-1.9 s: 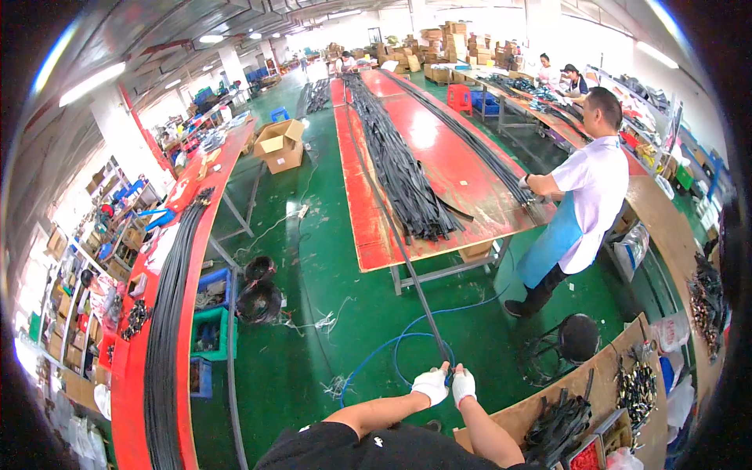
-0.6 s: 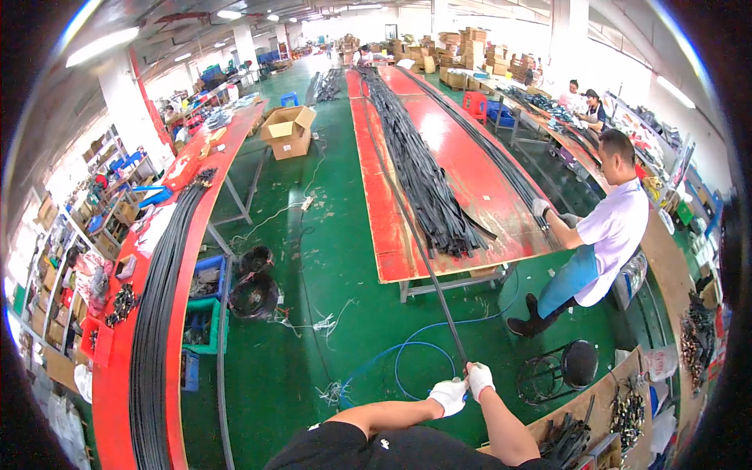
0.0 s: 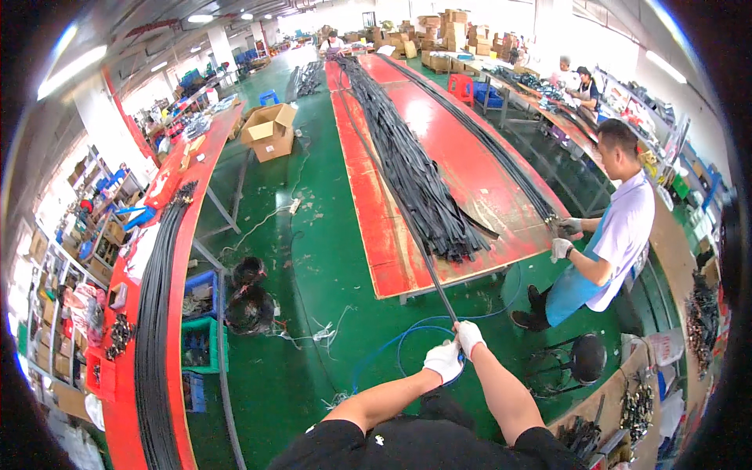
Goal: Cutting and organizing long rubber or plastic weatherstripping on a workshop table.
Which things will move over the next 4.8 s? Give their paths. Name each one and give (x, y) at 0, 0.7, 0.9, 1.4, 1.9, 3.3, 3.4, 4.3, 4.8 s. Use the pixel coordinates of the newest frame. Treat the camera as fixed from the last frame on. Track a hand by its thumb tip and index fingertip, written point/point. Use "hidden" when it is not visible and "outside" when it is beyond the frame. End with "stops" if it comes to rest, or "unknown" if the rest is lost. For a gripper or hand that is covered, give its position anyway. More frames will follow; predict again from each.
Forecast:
blue air blow gun with hose: (461, 356) (412, 288) (412, 291) (356, 268) (389, 256) hidden hidden hidden hidden
long black sleeved strip: (399, 209) (375, 163) (374, 161) (376, 170) (381, 184) (386, 177) (383, 173) (374, 169) (369, 167)
left hand: (458, 357)/(459, 339) (413, 290)/(408, 281) (410, 294)/(409, 277) (357, 270)/(357, 263) (388, 262)/(395, 253) (326, 344)/(319, 344) (336, 329)/(327, 328) (350, 312)/(343, 313) (352, 322)/(347, 323)
right hand: (455, 322)/(453, 329) (402, 269)/(400, 273) (406, 274)/(403, 279) (416, 256)/(403, 257) (415, 275)/(411, 279) (408, 280)/(409, 288) (408, 281)/(410, 288) (409, 287)/(412, 292) (406, 287)/(411, 293)

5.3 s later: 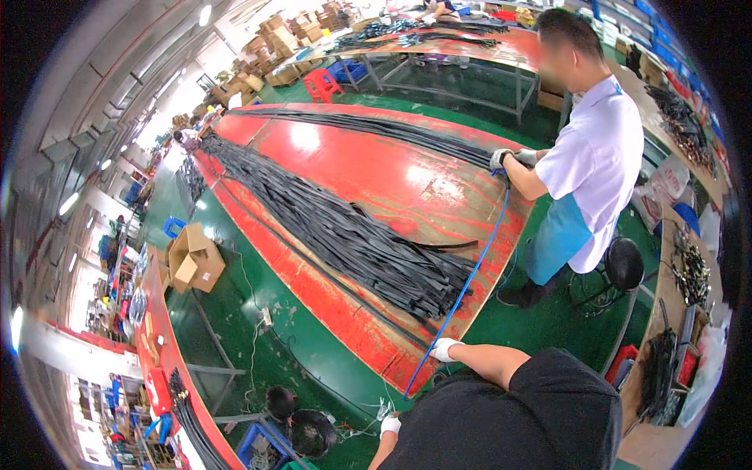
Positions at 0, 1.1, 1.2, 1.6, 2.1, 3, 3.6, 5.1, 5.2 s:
left hand: (399, 409)/(399, 409) (409, 413)/(406, 414) (412, 412)/(409, 414) (412, 413)/(407, 415) (410, 414)/(401, 411) (412, 412)/(411, 411) (409, 414)/(404, 414) stops

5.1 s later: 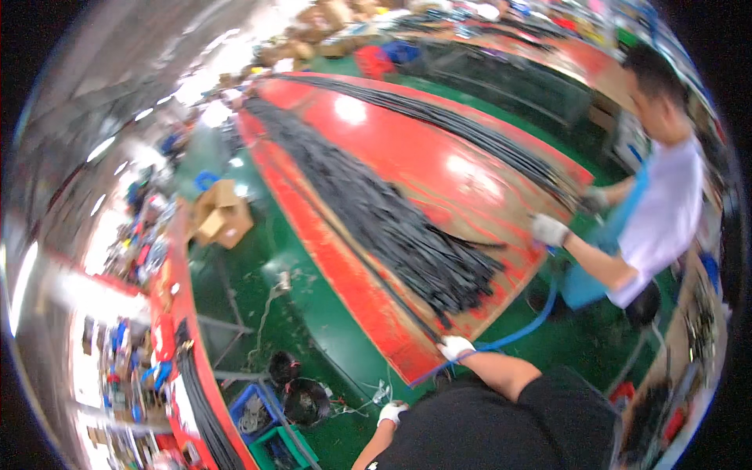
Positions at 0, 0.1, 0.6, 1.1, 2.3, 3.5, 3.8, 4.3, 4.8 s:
blue air blow gun with hose: (545, 244) (545, 244) (545, 244) (545, 244) (516, 224) (381, 374) (367, 377) (370, 357) (378, 374)
long black sleeved strip: (348, 243) (342, 245) (348, 243) (349, 242) (342, 241) (339, 240) (337, 235) (361, 262) (365, 275)
left hand: (409, 405)/(403, 401) (405, 408)/(400, 406) (375, 401)/(371, 399) (400, 379)/(396, 376) (483, 296)/(469, 277) (391, 380)/(382, 375) (390, 374)/(377, 366) (411, 373)/(399, 362) (429, 385)/(423, 370)

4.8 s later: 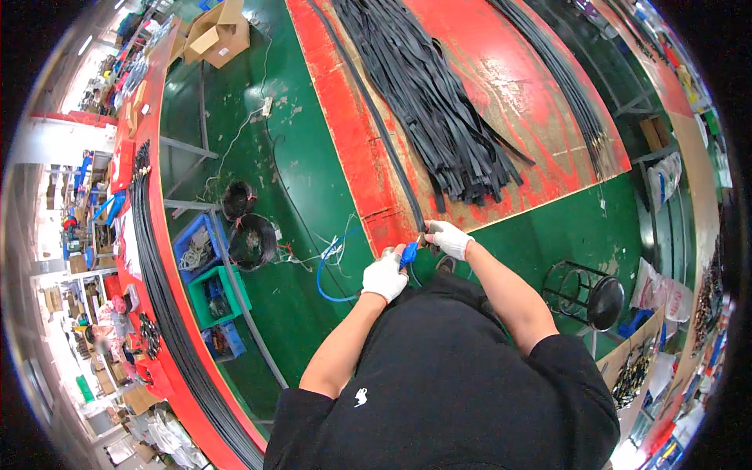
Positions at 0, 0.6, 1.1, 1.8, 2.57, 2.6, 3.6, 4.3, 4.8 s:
blue air blow gun with hose: (408, 254) (411, 247) (420, 241) (425, 241) (420, 233) stops
long black sleeved strip: (376, 117) (371, 116) (374, 108) (357, 80) (350, 79) (348, 79) (352, 77) (347, 84) (350, 85)
left hand: (402, 268)/(402, 248) (412, 261)/(403, 244) (418, 257)/(414, 222) (420, 251)/(421, 220) (417, 248)/(410, 218) (417, 248)/(410, 218) (418, 246)/(414, 219) (416, 245)/(410, 221) (422, 248)/(411, 222)
right hand: (425, 237)/(423, 225) (418, 237)/(417, 224) (424, 236)/(418, 230) (424, 235)/(426, 240) (424, 235)/(426, 237) (424, 236)/(427, 237) (428, 228)/(420, 231) (428, 236)/(423, 236) (428, 240)/(422, 243)

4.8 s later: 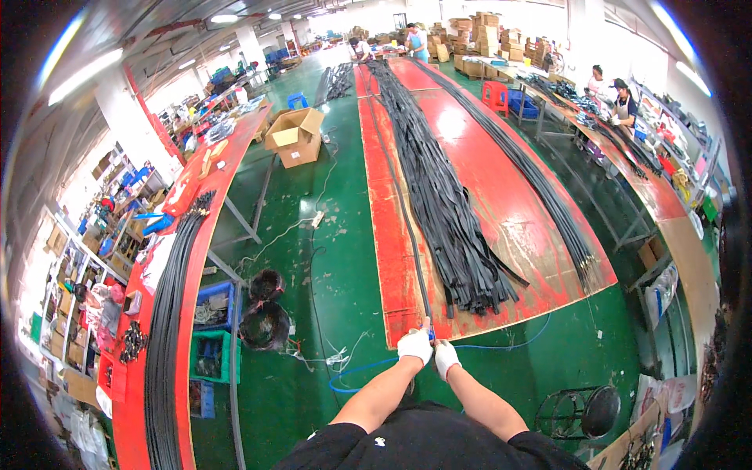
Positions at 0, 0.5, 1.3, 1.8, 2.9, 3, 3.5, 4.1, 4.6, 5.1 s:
right hand: (436, 340)/(430, 344) (433, 342)/(426, 347) (435, 343)/(428, 347) (436, 354)/(430, 358) (434, 349)/(430, 352) (433, 357)/(427, 361) (431, 349)/(424, 353) (432, 362)/(426, 367) stops

